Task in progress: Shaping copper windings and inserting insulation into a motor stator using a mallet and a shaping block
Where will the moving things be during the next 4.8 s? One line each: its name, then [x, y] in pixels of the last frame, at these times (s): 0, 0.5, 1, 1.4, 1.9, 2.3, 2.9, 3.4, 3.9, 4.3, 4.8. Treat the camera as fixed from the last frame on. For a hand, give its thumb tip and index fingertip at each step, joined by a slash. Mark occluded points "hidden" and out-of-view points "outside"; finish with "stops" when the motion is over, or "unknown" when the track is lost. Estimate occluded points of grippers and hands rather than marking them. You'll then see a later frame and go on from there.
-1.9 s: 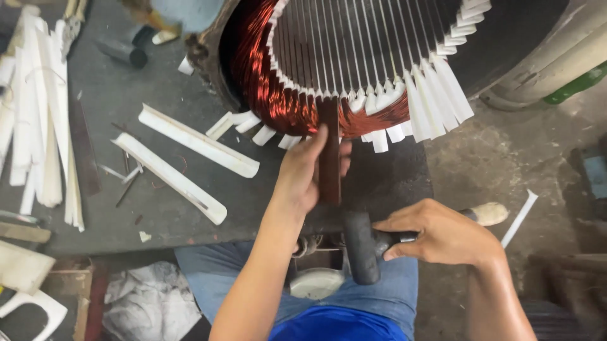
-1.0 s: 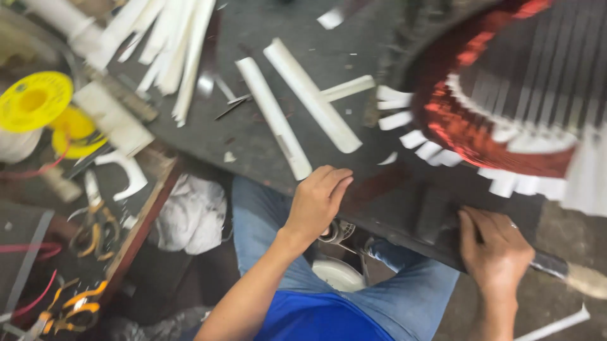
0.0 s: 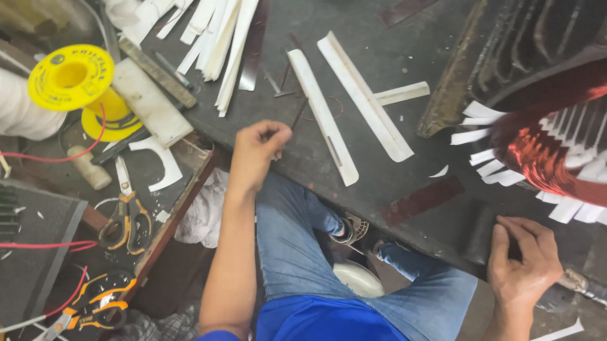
black rubber mallet with taped handle: [541, 267] [541, 267] [540, 267] [499, 302] [511, 326] [594, 238] outside [602, 171] [575, 211] [531, 260] [540, 278]
flat brown shaping block: [423, 200] [423, 200] [423, 200] [425, 206] [472, 191] [554, 121] [557, 128] [552, 138] [551, 215] [460, 218] [470, 229]
thin dark slot wedge: [297, 118] [427, 211] [394, 172] [390, 173] [390, 173] [390, 173] [390, 173] [390, 173] [390, 173] [390, 173] [395, 177]
left hand: [288, 132]/[289, 134] [426, 232]/[425, 229] [390, 182]/[385, 174] [406, 228]/[402, 208] [458, 225]/[444, 215] [519, 158]/[531, 163] [538, 160]/[541, 159] [528, 170]/[532, 170] [534, 227]/[537, 217] [428, 224]/[408, 204] [378, 183]/[375, 186]
right hand: [505, 222]/[503, 220] [506, 252]/[506, 241] [534, 276]/[552, 251] [500, 314]/[523, 290] [523, 336]/[540, 325] outside outside outside [602, 228]/outside [553, 267]/[563, 241] [461, 242]/[461, 225]

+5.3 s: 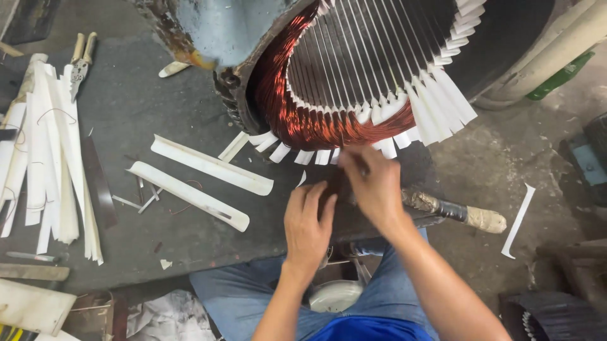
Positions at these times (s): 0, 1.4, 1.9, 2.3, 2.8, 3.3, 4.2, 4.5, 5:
thin dark slot wedge: [340, 153] hidden hidden hidden [334, 118] [335, 119] [338, 119] [336, 115] hidden
left hand: [333, 193]/[327, 184] [317, 190]/[317, 192] [316, 192]/[317, 198] [319, 190]/[319, 197] [320, 192]/[319, 196] [323, 193]/[322, 196] stops
right hand: [341, 155]/[343, 152] [327, 137]/[329, 117] [326, 133]/[324, 121] [333, 132]/[328, 126] [331, 123]/[336, 125] [332, 124]/[338, 126] [330, 125]/[336, 135] [331, 122]/[336, 133] [329, 121]/[337, 130]

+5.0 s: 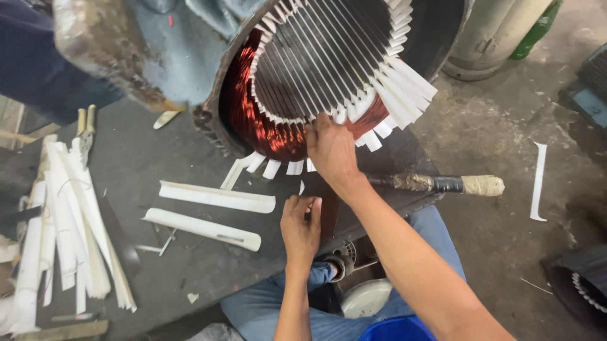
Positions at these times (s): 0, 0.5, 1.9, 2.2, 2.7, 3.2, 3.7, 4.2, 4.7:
black rubber mallet with taped handle: [413, 182] [418, 183] [450, 276] [455, 279] [461, 280] [433, 267] [424, 252] [432, 260] [419, 183]
flat brown shaping block: [329, 213] [329, 213] [338, 215] [342, 200] [343, 194] [338, 199] [338, 198] [338, 195] [317, 250]
left hand: [318, 197]/[318, 202] [326, 200]/[320, 202] [332, 176]/[332, 182] [333, 165]/[338, 157] [324, 158]/[334, 142] [309, 150]/[328, 148] [309, 150]/[327, 149] [310, 148]/[328, 147] [290, 204]/[307, 206]
right hand: [307, 129]/[317, 135] [346, 167]/[352, 151] [441, 291]/[436, 289] [441, 302]/[451, 294] [427, 320]/[445, 305] [403, 311]/[395, 289] [392, 282]/[382, 258] [401, 291]/[390, 271] [380, 201]/[370, 186]

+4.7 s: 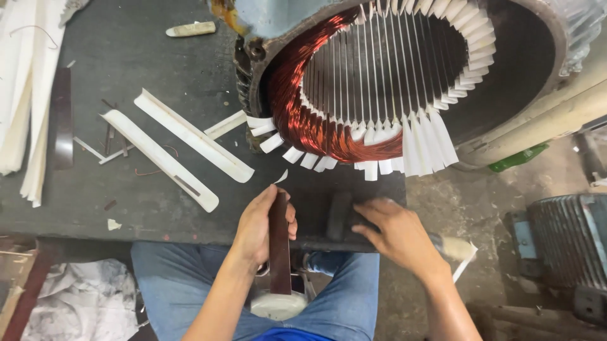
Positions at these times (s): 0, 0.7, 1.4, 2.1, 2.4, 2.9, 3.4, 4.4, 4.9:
black rubber mallet with taped handle: [394, 230] [398, 234] [398, 234] [398, 234] [398, 234] [398, 234] [398, 234] [388, 314] [391, 335]
flat brown shaping block: [279, 243] [270, 197] [270, 197] [270, 197] [270, 197] [270, 197] [291, 202] [340, 214] [330, 210]
left hand: [273, 186]/[288, 197] [315, 170]/[313, 169] [317, 150]/[327, 165] [329, 154]/[336, 169] [327, 149]/[334, 164] [325, 152]/[332, 166] [287, 184]/[278, 189] [336, 208]/[324, 202] [332, 173]/[347, 185]
right hand: [357, 229]/[354, 210] [321, 124]/[324, 134] [324, 122]/[325, 133] [325, 130]/[330, 138] [327, 127]/[331, 132] [327, 130]/[330, 137] [349, 198]/[356, 197] [377, 323]/[365, 285] outside/[368, 318]

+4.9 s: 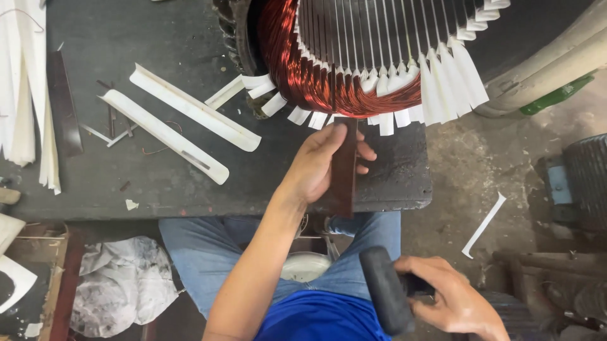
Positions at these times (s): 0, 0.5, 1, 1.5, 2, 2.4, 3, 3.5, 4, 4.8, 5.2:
black rubber mallet with taped handle: [417, 289] [399, 289] [397, 256] [404, 254] [429, 197] [423, 196] [430, 146] [412, 107] [392, 77] [405, 181] [404, 179]
flat brown shaping block: [344, 168] [345, 161] [340, 161] [340, 161] [327, 281] [344, 196] [350, 100] [340, 97] [339, 94] [308, 173] [254, 184]
left hand: [344, 128]/[361, 140] [330, 108]/[358, 108] [333, 106]/[347, 112] [335, 104]/[350, 111] [333, 229]/[342, 247] [348, 235]/[342, 201] [368, 109]/[363, 112] [358, 99]/[353, 108] [357, 95]/[355, 101] [307, 195]/[287, 183] [295, 155]/[282, 137]
right hand: [416, 302]/[393, 274] [373, 309]/[359, 284] [367, 271]/[355, 245] [374, 273]/[363, 238] [386, 186]/[389, 162] [400, 197]/[409, 177] [416, 146]/[417, 136] [392, 105]/[395, 95] [377, 83]/[383, 40] [390, 184]/[391, 159] [316, 94]/[339, 85]

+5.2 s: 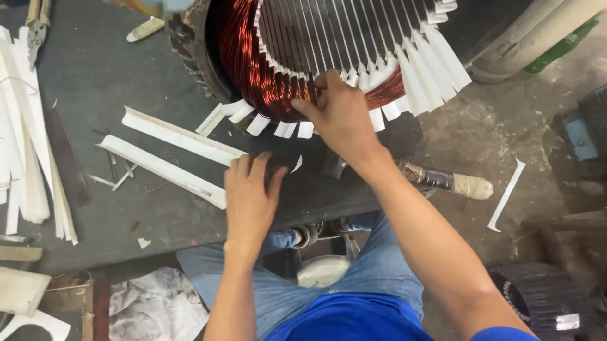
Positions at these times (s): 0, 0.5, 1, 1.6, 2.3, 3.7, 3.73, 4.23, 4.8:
black rubber mallet with taped handle: [403, 169] [403, 169] [403, 169] [403, 169] [403, 169] [406, 180] [408, 183] [437, 239] [445, 255]
flat brown shaping block: [270, 185] [270, 185] [270, 185] [270, 185] [270, 185] [305, 192] [310, 189] [355, 146] [335, 145]
left hand: [285, 168]/[270, 153] [303, 135]/[303, 136] [299, 135]/[302, 138] [300, 144]/[304, 145] [305, 148]/[309, 145] [272, 200]/[258, 204] [276, 200]/[263, 203] [333, 135]/[346, 131] [319, 120]/[344, 111]
right hand: [295, 104]/[315, 91] [323, 87]/[324, 87] [316, 84]/[318, 91] [316, 79]/[317, 87] [312, 86]/[319, 91] [406, 193]/[416, 170] [410, 198]/[418, 176] [423, 247]/[408, 230] [426, 281]/[396, 260]

